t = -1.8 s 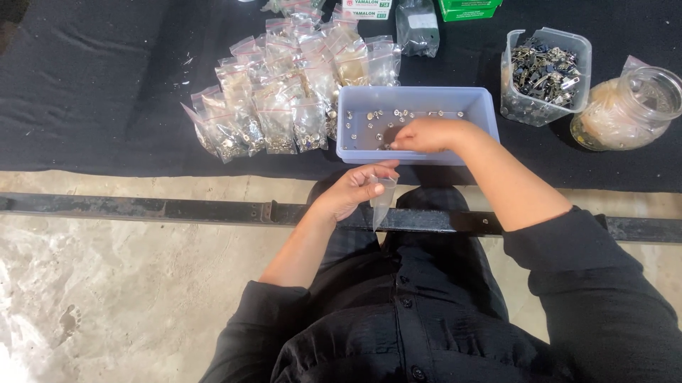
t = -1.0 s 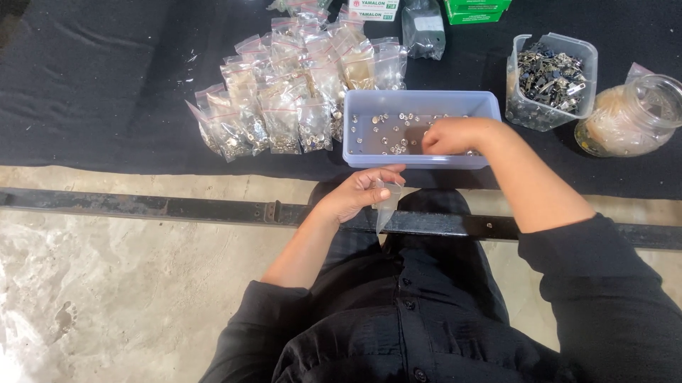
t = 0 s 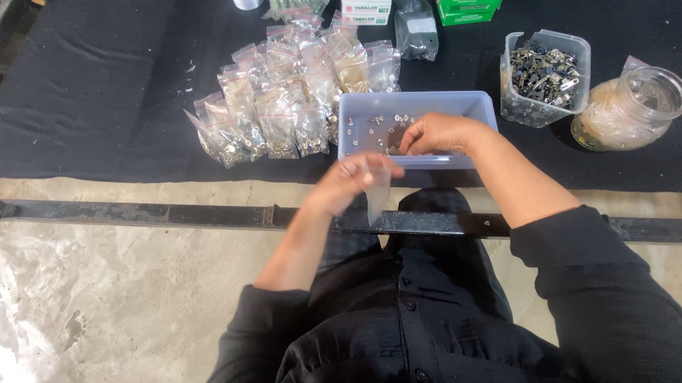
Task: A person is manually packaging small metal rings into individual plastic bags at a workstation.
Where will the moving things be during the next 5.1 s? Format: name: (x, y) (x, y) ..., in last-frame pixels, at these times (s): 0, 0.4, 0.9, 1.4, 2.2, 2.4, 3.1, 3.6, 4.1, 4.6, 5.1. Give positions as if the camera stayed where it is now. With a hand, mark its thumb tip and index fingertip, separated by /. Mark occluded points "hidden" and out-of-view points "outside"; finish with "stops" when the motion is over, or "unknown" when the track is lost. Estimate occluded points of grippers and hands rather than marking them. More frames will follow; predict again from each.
small clear zip bag: (376, 191) (378, 112) (391, 118) (387, 115) (388, 117) (387, 117) (364, 111) (355, 106) (360, 103) stops
pinch of small metal rings: hidden (422, 130) (400, 105) (402, 94) hidden hidden hidden hidden hidden hidden hidden
left hand: (374, 178)/(388, 169) (396, 112)/(383, 84) (408, 132)/(396, 102) (405, 124)/(394, 102) (404, 122)/(392, 102) (404, 122)/(390, 100) (380, 101)/(364, 80) (368, 96)/(350, 78) (377, 101)/(359, 81) (381, 105)/(363, 83) (381, 104)/(365, 83)
right hand: (407, 155)/(400, 151) (416, 125)/(413, 117) (402, 106)/(399, 96) (403, 105)/(393, 96) (396, 94)/(381, 93) (391, 95)/(377, 95) (403, 134)/(394, 137) (382, 152)/(377, 157) (426, 127)/(434, 135) (393, 139)/(409, 153) (399, 142)/(412, 154)

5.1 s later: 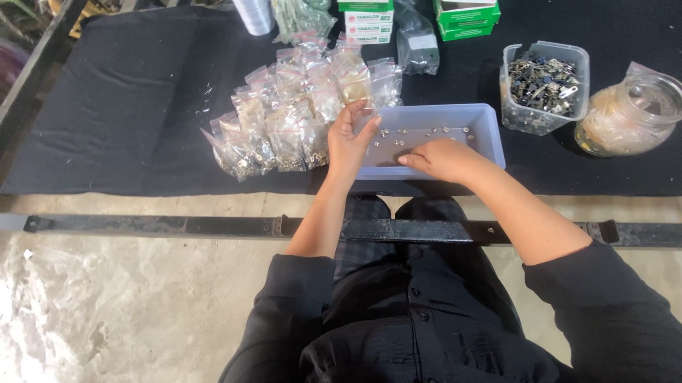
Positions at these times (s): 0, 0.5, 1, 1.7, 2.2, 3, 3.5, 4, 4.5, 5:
small clear zip bag: (364, 123) (369, 124) (399, 132) (399, 132) (399, 128) (411, 133) (403, 128) (383, 116) stops
handful of small metal rings: hidden hidden (428, 144) (411, 143) (417, 131) (429, 107) hidden hidden hidden hidden
left hand: (380, 121)/(364, 102) (383, 117)/(368, 102) (413, 122)/(402, 108) (413, 124)/(404, 109) (412, 131)/(407, 112) (420, 142)/(414, 122) (420, 136)/(413, 114) (397, 116)/(381, 97) stops
right hand: (399, 156)/(414, 166) (414, 135)/(424, 154) (417, 128)/(413, 128) (391, 153)/(396, 145) (409, 136)/(409, 131) (479, 72)/(434, 82) (452, 77)/(429, 84) (423, 162)/(425, 164) (435, 162)/(438, 166) (422, 172)/(414, 169)

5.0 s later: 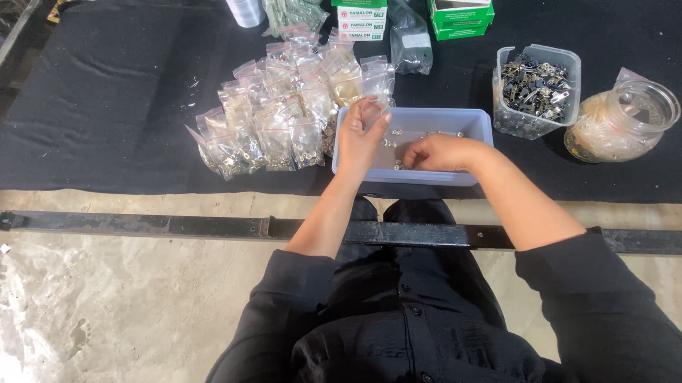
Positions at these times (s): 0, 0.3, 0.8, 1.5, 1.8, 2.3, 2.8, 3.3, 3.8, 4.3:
small clear zip bag: (376, 115) (376, 116) (376, 115) (389, 122) (398, 131) (398, 135) (398, 133) (383, 121) (396, 147) (415, 129)
pinch of small metal rings: hidden hidden hidden (422, 158) (426, 125) (405, 120) (400, 119) hidden hidden hidden
left hand: (389, 118)/(375, 96) (389, 118)/(375, 97) (390, 117)/(375, 98) (403, 128)/(391, 104) (411, 139)/(398, 114) (407, 148)/(401, 123) (410, 141)/(402, 117) (390, 116)/(387, 98) (399, 134)/(404, 100) (416, 143)/(418, 133)
right hand: (413, 174)/(406, 169) (404, 168)/(402, 169) (423, 176)/(419, 175) (426, 165)/(426, 156) (432, 129)/(432, 121) (418, 121)/(411, 122) (412, 117)/(405, 117) (430, 128)/(424, 126) (400, 128)/(397, 123) (424, 108)/(428, 108)

